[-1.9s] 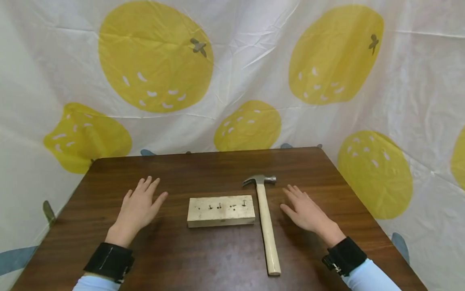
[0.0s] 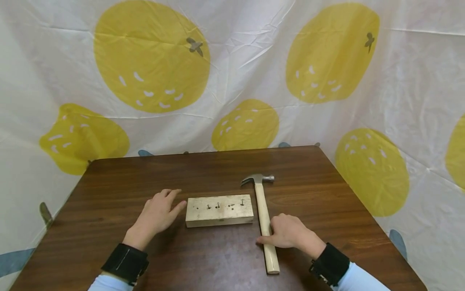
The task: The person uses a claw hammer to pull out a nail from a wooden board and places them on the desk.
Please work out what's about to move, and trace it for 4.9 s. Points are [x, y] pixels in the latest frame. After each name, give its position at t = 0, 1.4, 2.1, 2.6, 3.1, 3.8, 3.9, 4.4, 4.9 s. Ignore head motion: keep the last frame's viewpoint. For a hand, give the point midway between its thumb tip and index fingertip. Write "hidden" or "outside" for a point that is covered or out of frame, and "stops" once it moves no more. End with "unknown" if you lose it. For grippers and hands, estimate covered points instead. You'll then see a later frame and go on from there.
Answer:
claw hammer with wooden handle: [264, 217] [274, 193] [275, 192] [275, 189] [266, 184] [248, 189] [246, 190] [235, 199] [227, 207]
left hand: [184, 192] [184, 194] [183, 194] [184, 193] [186, 190] [195, 187] [197, 187] [202, 189] [206, 198]
right hand: [261, 232] [279, 205] [282, 205] [281, 201] [277, 196] [265, 200] [264, 201] [256, 206] [251, 210]

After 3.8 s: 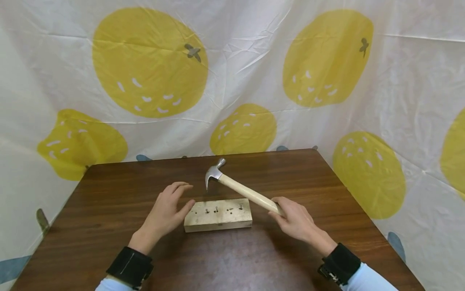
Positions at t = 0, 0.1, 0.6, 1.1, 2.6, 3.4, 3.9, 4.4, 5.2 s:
claw hammer with wooden handle: [247, 192] [244, 193] [233, 203] [226, 211] [224, 215] [222, 208] [222, 192] [214, 179] [189, 163]
left hand: [193, 191] [195, 191] [200, 193] [204, 202] [200, 208] [199, 207] [196, 204] [192, 197] [190, 192]
right hand: [264, 203] [263, 204] [255, 210] [250, 214] [244, 215] [248, 202] [264, 176] [259, 187] [254, 192]

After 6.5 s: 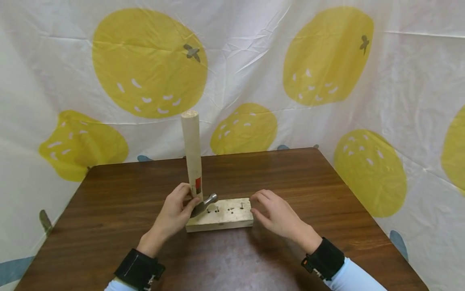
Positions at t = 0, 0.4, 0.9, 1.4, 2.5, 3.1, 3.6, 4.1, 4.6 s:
claw hammer with wooden handle: [194, 167] [201, 167] [215, 173] [227, 176] [233, 176] [242, 181] [251, 179] [258, 176] [263, 174]
left hand: [199, 193] [205, 194] [216, 199] [225, 199] [230, 201] [233, 204] [218, 194] [205, 200] [200, 207]
right hand: [246, 201] [240, 202] [231, 203] [225, 204] [226, 208] [226, 207] [233, 207] [241, 205] [249, 203]

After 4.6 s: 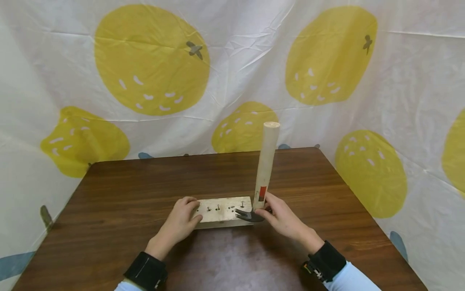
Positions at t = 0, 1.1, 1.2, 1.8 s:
claw hammer with wooden handle: [264, 173] [259, 170] [259, 169] [252, 167]

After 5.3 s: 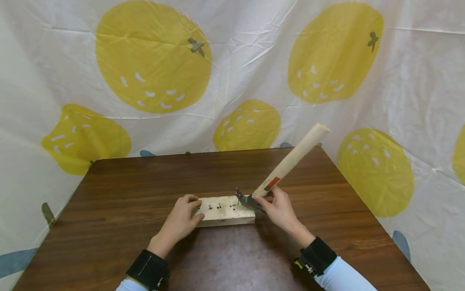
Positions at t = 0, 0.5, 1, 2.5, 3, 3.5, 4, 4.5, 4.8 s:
claw hammer with wooden handle: [281, 171] [276, 170] [273, 170] [268, 169] [266, 169] stops
thin metal nail: [239, 197] [234, 199] [231, 198] [224, 200] [222, 200] [221, 198] [216, 194] [193, 193] [185, 197]
left hand: [202, 203] [203, 202] [204, 203] [225, 195] [223, 194] [222, 193] [215, 188] [195, 190] [187, 193]
right hand: [251, 190] [246, 191] [245, 190] [241, 191] stops

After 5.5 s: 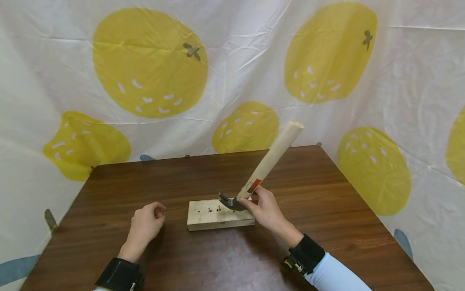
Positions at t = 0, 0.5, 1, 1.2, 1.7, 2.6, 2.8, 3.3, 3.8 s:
claw hammer with wooden handle: [263, 170] [259, 171] [257, 170] [255, 171] [250, 171] [238, 169] [234, 170] [224, 171] [221, 173]
thin metal nail: [162, 213] [152, 221] [145, 223] [144, 223] [144, 224] [145, 223] [145, 223] [144, 226] [142, 230]
left hand: [166, 208] [156, 217] [149, 217] [148, 218] [148, 218] [148, 218] [148, 217] [172, 203] [195, 205]

